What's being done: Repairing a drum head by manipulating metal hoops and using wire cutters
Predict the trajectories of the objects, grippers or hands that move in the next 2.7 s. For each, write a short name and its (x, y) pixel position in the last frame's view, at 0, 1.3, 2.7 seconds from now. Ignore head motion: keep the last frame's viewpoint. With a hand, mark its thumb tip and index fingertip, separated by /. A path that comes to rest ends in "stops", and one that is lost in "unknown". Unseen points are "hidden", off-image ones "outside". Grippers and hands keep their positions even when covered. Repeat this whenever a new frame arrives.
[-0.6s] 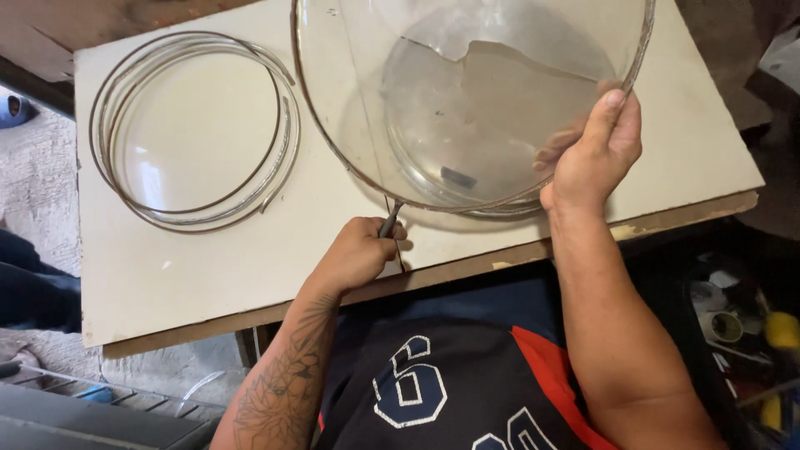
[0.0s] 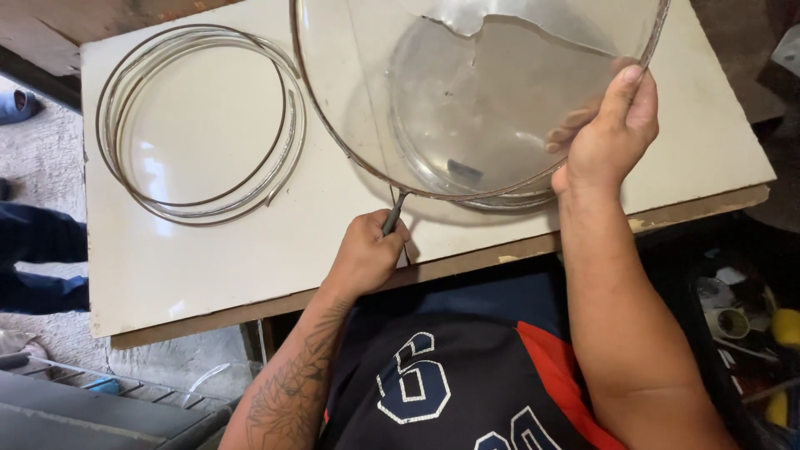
left hand: (400, 236)/(405, 248) (412, 241)/(429, 226) (404, 240)/(416, 200)
right hand: (639, 69)/(607, 67) (668, 82)/(635, 64) (641, 82)/(608, 71)

